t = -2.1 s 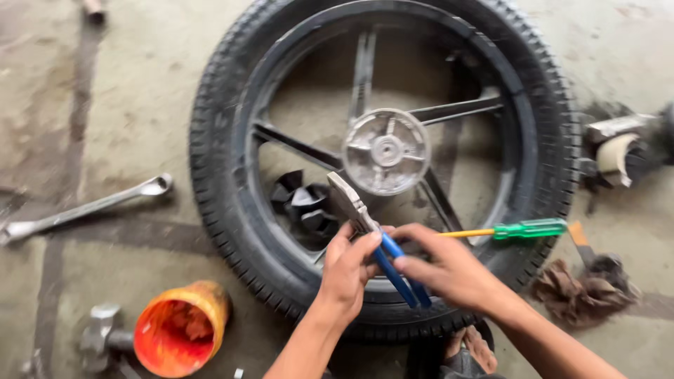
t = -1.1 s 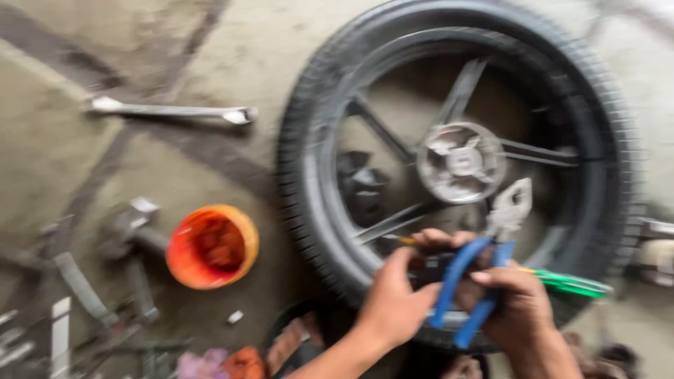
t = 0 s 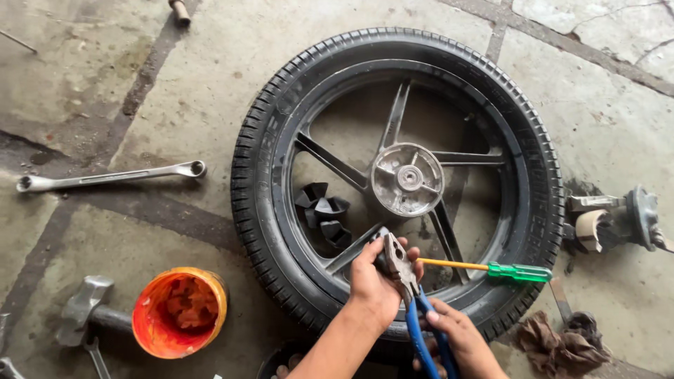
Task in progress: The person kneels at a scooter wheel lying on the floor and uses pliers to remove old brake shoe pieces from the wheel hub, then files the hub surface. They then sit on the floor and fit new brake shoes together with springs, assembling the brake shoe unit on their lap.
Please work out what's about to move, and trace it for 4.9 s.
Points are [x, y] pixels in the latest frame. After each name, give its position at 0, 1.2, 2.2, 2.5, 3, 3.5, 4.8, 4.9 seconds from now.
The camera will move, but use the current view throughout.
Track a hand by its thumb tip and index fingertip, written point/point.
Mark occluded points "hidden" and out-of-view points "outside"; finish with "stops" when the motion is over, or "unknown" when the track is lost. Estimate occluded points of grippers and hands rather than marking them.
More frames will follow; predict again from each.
blue-handled pliers: [413, 295] [439, 269] [412, 261] [416, 265] [453, 293] [461, 290] [435, 300] [436, 308]
black rubber damper: [385, 263] [400, 274] [373, 252] [376, 249] [378, 257] [382, 265] [380, 281] [374, 269]
left hand: [381, 239]/[397, 240] [391, 255]/[420, 248] [355, 219]/[386, 241] [361, 222]/[392, 237] [366, 234]/[390, 236] [375, 265]/[391, 237] [340, 238]/[389, 271] [328, 233]/[379, 260]
right hand: [434, 318]/[421, 305] [465, 314]/[446, 270] [429, 294]/[432, 262] [420, 303]/[419, 295] [450, 358]/[450, 335] [464, 371]/[439, 303] [463, 341]/[455, 313] [464, 353]/[446, 330]

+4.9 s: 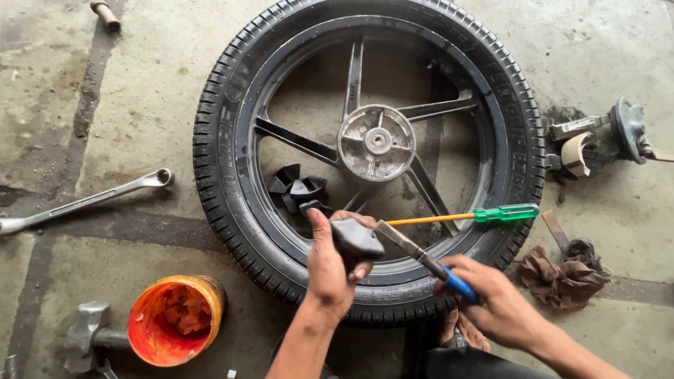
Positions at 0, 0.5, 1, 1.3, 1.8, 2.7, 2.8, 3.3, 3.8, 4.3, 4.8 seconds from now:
blue-handled pliers: [430, 263] [402, 266] [401, 259] [403, 259] [457, 264] [431, 218] [438, 216] [438, 210] [430, 210] [502, 169] [486, 145]
black rubber damper: [356, 239] [352, 211] [358, 194] [362, 184] [368, 168] [390, 164] stops
left hand: [304, 213]/[361, 229] [364, 219]/[356, 197] [401, 178]/[387, 157] [397, 179]/[385, 157] [381, 180]/[363, 159] [370, 189]/[380, 169] [369, 190]/[380, 170] [370, 188]/[378, 170] [377, 177]/[376, 177] [354, 195]/[362, 166] [329, 202]/[318, 173]
right hand: [464, 301]/[442, 282] [441, 329]/[429, 290] [435, 320]/[429, 288] [428, 314]/[421, 265] [501, 317]/[482, 278] [422, 259]/[411, 241] [427, 252]/[417, 227] [431, 242]/[415, 229] [431, 234]/[406, 231] [474, 212]/[469, 184] [441, 132]/[446, 135]

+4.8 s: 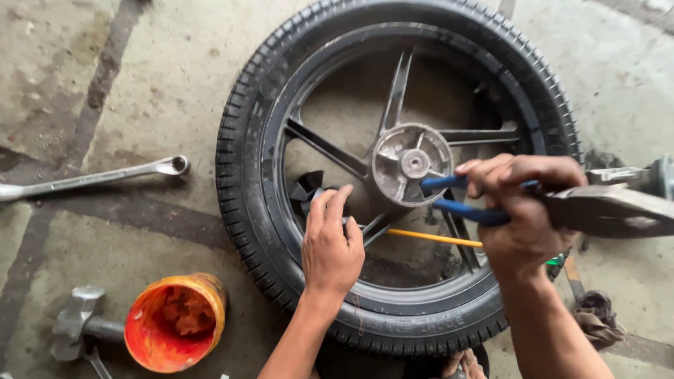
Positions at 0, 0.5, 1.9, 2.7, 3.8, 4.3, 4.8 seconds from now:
blue-handled pliers: [548, 202] [516, 202] [479, 299] [387, 297] [403, 274] [452, 271] [481, 296]
black rubber damper: [590, 210] [590, 210] [590, 210] [588, 214] [426, 268] [426, 274] [402, 248]
worn black rubber damper: [326, 198] [329, 199] [312, 180] [346, 198] stops
left hand: [351, 219]/[345, 187] [342, 214]/[336, 186] [319, 187]/[311, 163] [408, 290]/[406, 284] [410, 279]/[416, 239] [414, 278]/[429, 256] [388, 243]/[415, 244]
right hand: [496, 176]/[503, 182] [458, 185]/[455, 199] [480, 326]/[455, 290] [587, 223]/[593, 195] [414, 347]/[432, 307] [460, 343]/[446, 309] [483, 378]/[463, 337]

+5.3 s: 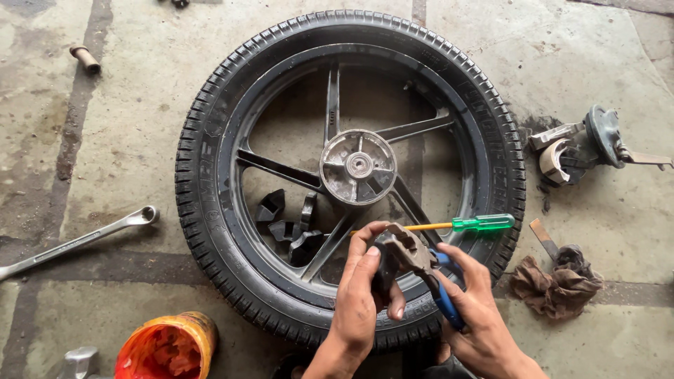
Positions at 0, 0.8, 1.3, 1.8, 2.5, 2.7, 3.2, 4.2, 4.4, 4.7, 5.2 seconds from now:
blue-handled pliers: [430, 270] [429, 277] [428, 275] [445, 269] [444, 274] [447, 274] [445, 276] [375, 202] [359, 199] [365, 193] [378, 192]
black rubber damper: [383, 265] [383, 306] [390, 299] [375, 277] [325, 204] [335, 184] [340, 180] stops
left hand: [373, 250]/[389, 226] [355, 266]/[402, 237] [369, 278]/[394, 248] [359, 270]/[382, 242] [343, 205]/[322, 185] [337, 177]/[324, 167] [345, 180]/[323, 159] [340, 200]/[308, 175] [326, 207]/[295, 185] [330, 208]/[297, 183] [338, 201]/[320, 177]
right hand: [442, 319]/[427, 272] [450, 293]/[441, 275] [440, 296]/[442, 255] [448, 314]/[436, 278] [453, 333]/[431, 295] [454, 330]/[435, 295] [456, 331]/[437, 298] [390, 243]/[385, 234] [378, 241]/[379, 234] [386, 236]/[387, 229] [396, 237]/[392, 227]

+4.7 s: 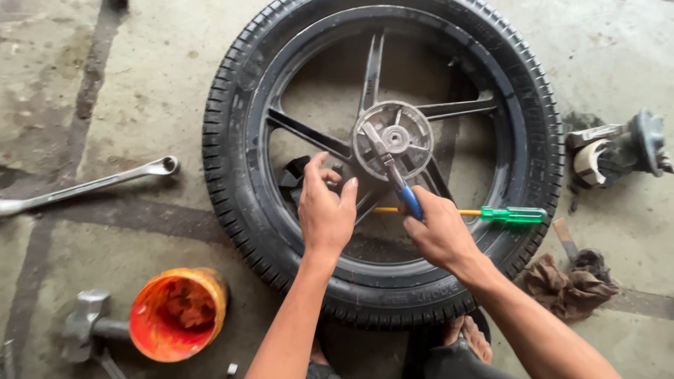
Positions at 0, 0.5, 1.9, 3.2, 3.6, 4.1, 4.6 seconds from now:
blue-handled pliers: [393, 172] [407, 172] [636, 166] [592, 211] [561, 219] [478, 262] [472, 239]
black rubber damper: hidden hidden hidden [539, 243] [411, 202] [418, 221] [422, 235]
left hand: [355, 182]/[325, 153] [365, 176]/[350, 150] [372, 170]/[358, 149] [509, 271]/[527, 214] [418, 215]/[414, 182] [404, 213]/[409, 181] [405, 219]/[435, 202]
right hand: [409, 217]/[411, 211] [420, 220]/[417, 209] [599, 174]/[646, 174] [538, 252]/[556, 227] [519, 268]/[554, 232] [485, 330]/[451, 267] [477, 283]/[468, 238]

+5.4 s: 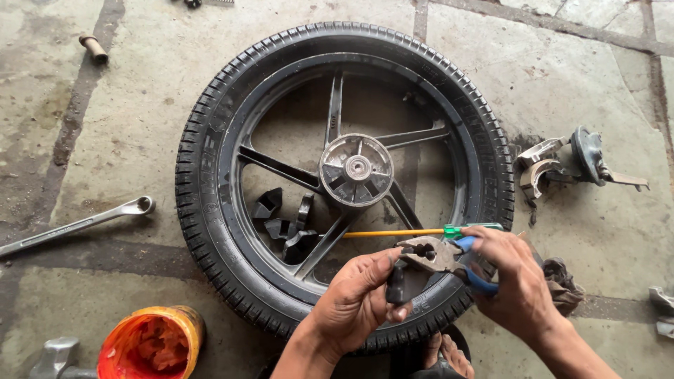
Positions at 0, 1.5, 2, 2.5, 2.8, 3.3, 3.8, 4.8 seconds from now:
blue-handled pliers: [451, 260] [436, 289] [436, 296] [435, 292] [431, 290] [428, 295] [433, 295] [561, 227]
black rubber damper: [397, 282] [360, 275] [350, 255] [347, 242] [352, 198] [372, 160] [380, 143] [376, 162]
left hand: [388, 253]/[426, 257] [370, 283]/[354, 246] [360, 273]/[346, 231] [353, 239]/[344, 216] [355, 199]/[343, 185] [370, 157]/[369, 151] [376, 142]/[378, 120] [368, 150]/[342, 121]
right hand: [461, 268]/[473, 241] [439, 344]/[419, 308] [454, 355]/[440, 322] [453, 345]/[436, 318] [449, 344]/[433, 319] [450, 350]/[431, 324] [451, 351]/[431, 324] [502, 270]/[511, 250]

